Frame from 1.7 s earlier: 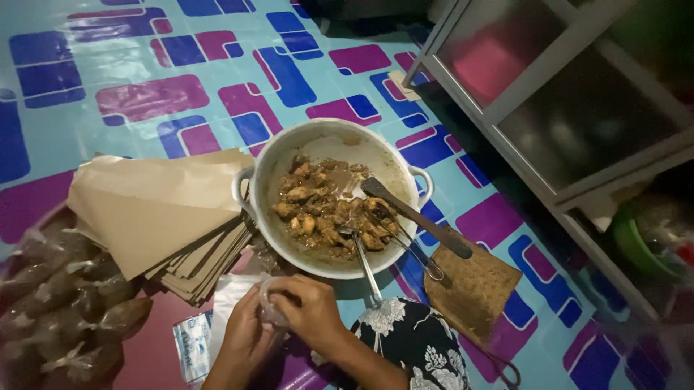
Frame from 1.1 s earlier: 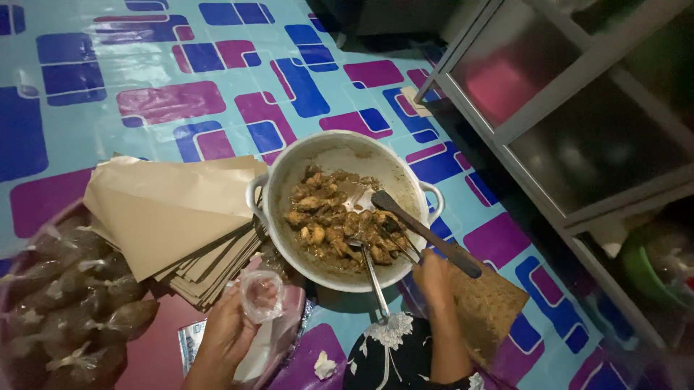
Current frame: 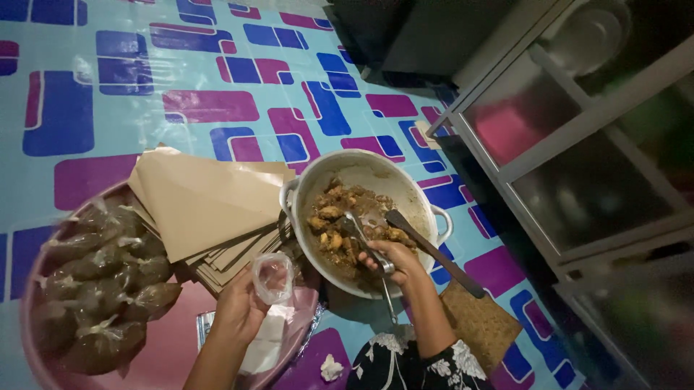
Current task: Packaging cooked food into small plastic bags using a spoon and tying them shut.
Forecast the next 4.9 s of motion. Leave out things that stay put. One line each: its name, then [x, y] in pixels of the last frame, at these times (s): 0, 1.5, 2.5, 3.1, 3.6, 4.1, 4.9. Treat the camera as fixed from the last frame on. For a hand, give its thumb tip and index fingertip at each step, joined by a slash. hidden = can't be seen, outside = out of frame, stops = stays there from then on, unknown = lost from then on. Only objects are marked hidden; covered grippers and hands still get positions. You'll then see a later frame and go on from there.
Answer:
small clear plastic bag: [272, 280] [275, 280] [279, 266] [282, 277] [276, 276] [267, 279] [264, 279]
metal tongs: [369, 243] [373, 251] [340, 293] [344, 303] [334, 296] [325, 302] [320, 305]
cooked chicken piece: hidden hidden [286, 255] [285, 272] [283, 268] [285, 254] [279, 258]
left hand: [259, 266]/[270, 260] [266, 265]/[269, 258] [271, 264]/[273, 256] [268, 264]/[274, 253] [268, 282]/[273, 258] [264, 264]/[266, 262] [256, 261]/[272, 253]
right hand: [368, 244]/[366, 246] [376, 266]/[374, 253] [355, 313]/[346, 288] [366, 324]/[348, 297] [355, 324]/[339, 294] [351, 331]/[334, 308] [353, 334]/[335, 308]

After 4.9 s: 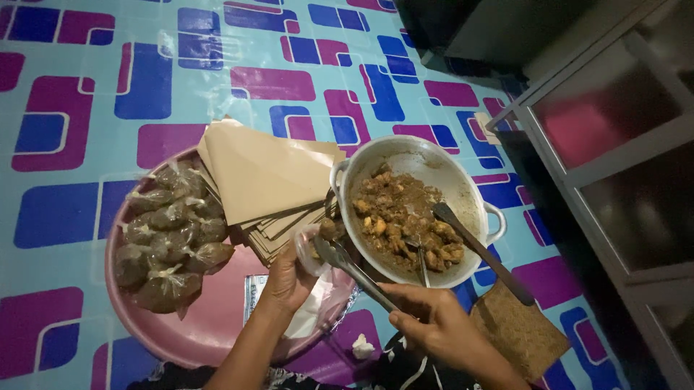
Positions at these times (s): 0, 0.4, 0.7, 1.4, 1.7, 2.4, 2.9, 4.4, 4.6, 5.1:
small clear plastic bag: [309, 251] [305, 251] [303, 247] [319, 248] [318, 251] [325, 255] [339, 255] [328, 262] [330, 260] [329, 254]
metal tongs: [363, 282] [358, 276] [431, 284] [465, 259] [461, 259] [472, 268] stops
cooked chicken piece: [326, 232] [320, 231] [305, 232] [320, 235] [321, 237] [330, 244] [336, 251] [330, 266] stops
left hand: [304, 233]/[318, 228] [305, 236]/[321, 227] [293, 227]/[304, 218] [312, 235]/[318, 222] [312, 232]/[319, 225] [323, 246]/[329, 238] [330, 259]/[336, 240] [319, 251]/[320, 257] [320, 251]/[322, 260] [310, 242]/[316, 239]
right hand: [390, 316]/[375, 288] [385, 316]/[369, 286] [437, 312]/[423, 274] [461, 274]/[468, 258] [467, 277]/[471, 265] [341, 261]/[349, 256] [358, 244]/[364, 243] [339, 255]/[345, 258] [340, 258]/[345, 257] [337, 266]/[337, 262]

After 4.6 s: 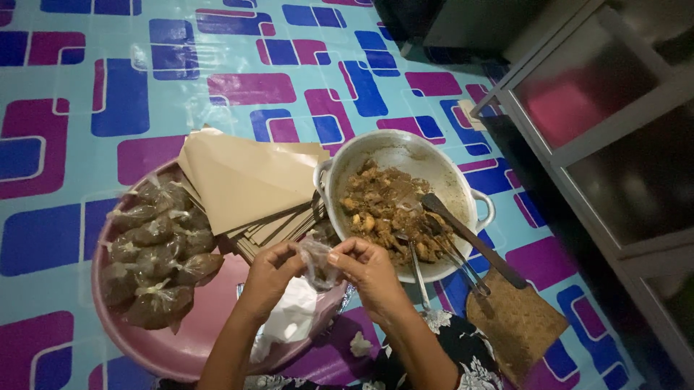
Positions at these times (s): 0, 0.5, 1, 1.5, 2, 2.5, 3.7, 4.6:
small clear plastic bag: [318, 263] [317, 257] [324, 267] [312, 272] [319, 274] [317, 277] [321, 264] [332, 264]
cooked chicken piece: [320, 269] [325, 270] [329, 278] [312, 288] [321, 288] [316, 292] [317, 277] [320, 271]
left hand: [308, 255]/[310, 263] [298, 246]/[304, 242] [304, 249]/[303, 256] [303, 248]/[306, 250] [305, 252]/[306, 260] [303, 254]/[302, 256] [312, 247]/[329, 243] [313, 247]/[332, 246]
right hand: [327, 260]/[333, 259] [326, 269]/[326, 264] [337, 260]/[340, 267] [311, 283]/[316, 279] [322, 273]/[331, 276] [306, 286]/[315, 280] [335, 254]/[336, 254] [331, 275]/[336, 272]

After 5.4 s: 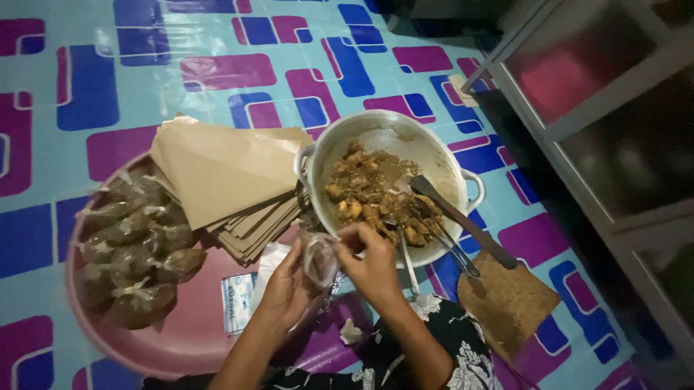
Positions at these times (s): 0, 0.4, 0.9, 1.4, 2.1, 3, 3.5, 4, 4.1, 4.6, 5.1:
small clear plastic bag: [319, 261] [302, 253] stops
metal serving spoon: [407, 256] [407, 256] [402, 239] [423, 210] [405, 176] [405, 178] [404, 175] [414, 183] [405, 189] [416, 175] [410, 180]
cooked chicken piece: [313, 263] [297, 256] stops
left hand: [302, 240]/[323, 243] [281, 233]/[302, 228] [284, 232]/[301, 234] [282, 229]/[299, 234] [282, 231]/[297, 234] [283, 228]/[304, 231] [284, 229]/[300, 235] [283, 228]/[302, 230] [284, 228]/[296, 231] [284, 228]/[299, 234] [283, 229]/[297, 237]
right hand: [334, 247]/[336, 242] [382, 245]/[383, 238] [405, 282]/[403, 267] [428, 222]/[427, 210] [407, 178]/[407, 170] [413, 177]/[409, 175] [409, 174]/[406, 175] [432, 184]/[424, 182] [421, 193]/[413, 192] [425, 177]/[422, 175] [421, 180]/[417, 177]

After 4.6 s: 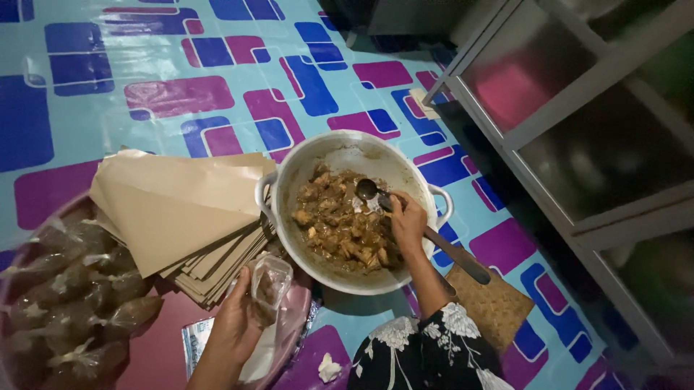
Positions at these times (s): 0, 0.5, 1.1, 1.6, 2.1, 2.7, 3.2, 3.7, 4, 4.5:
small clear plastic bag: [270, 286] [270, 286] [269, 285] [270, 284] [271, 285] [273, 282] [301, 270] [332, 253] [343, 253] [339, 260]
metal serving spoon: [384, 195] [378, 199] [378, 196] [379, 204] [377, 212] [370, 236] [385, 235] [421, 236] [408, 241] [375, 261]
cooked chicken piece: [265, 297] [265, 296] [264, 296] [263, 295] [265, 295] [265, 296] [295, 286] [330, 271] [340, 272] [335, 277]
left hand: [247, 268]/[264, 272] [246, 268]/[262, 275] [245, 268]/[262, 271] [245, 267]/[266, 275] [252, 265]/[271, 270] [253, 264]/[266, 267] [288, 258]/[293, 259] [323, 240]/[312, 241] [326, 241]/[328, 234] [321, 245]/[330, 237]
right hand: [393, 197]/[390, 194] [390, 199]/[386, 196] [386, 196]/[383, 194] [396, 199]/[392, 201] [403, 210]/[395, 207] [394, 231]/[391, 228] [414, 230]/[407, 225] [455, 225]/[445, 221] [436, 231]/[427, 225] [387, 277]/[383, 264]

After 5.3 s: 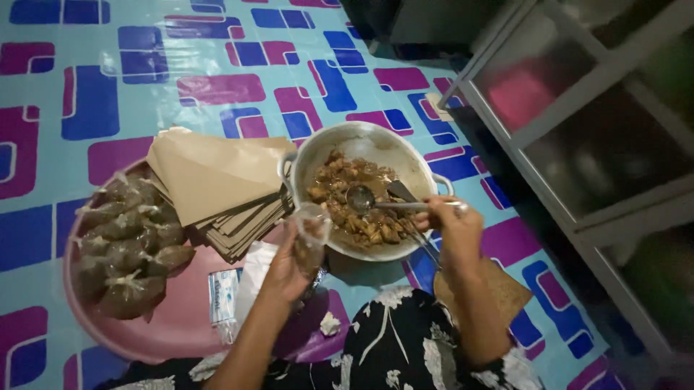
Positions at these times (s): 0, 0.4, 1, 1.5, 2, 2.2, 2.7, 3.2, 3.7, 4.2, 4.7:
small clear plastic bag: [310, 235] [278, 286] [289, 305] [300, 311] [318, 301] [319, 313] [320, 313] [318, 309] [311, 306] [300, 304] [296, 300]
metal serving spoon: [403, 205] [378, 236] [372, 244] stops
cooked chicken piece: [308, 252] [275, 302] [284, 322] [289, 327] hidden hidden hidden hidden hidden hidden hidden
left hand: [291, 221]/[306, 218] [256, 270]/[273, 266] [272, 284]/[287, 282] [291, 289]/[306, 291] [307, 293]/[311, 296] [307, 303]/[305, 309] [311, 317]/[310, 311] [305, 312]/[304, 311] [297, 306]/[292, 308] [280, 295]/[275, 299] [286, 304]/[275, 303]
right hand: [433, 201]/[429, 202] [394, 234]/[392, 232] [401, 256]/[408, 244] [304, 289]/[305, 284] [329, 281]/[330, 279] [332, 281]/[332, 283] [327, 289]/[328, 290] [331, 290]/[332, 291] [326, 291]/[328, 291] [317, 299]/[314, 300] [317, 290]/[320, 284]

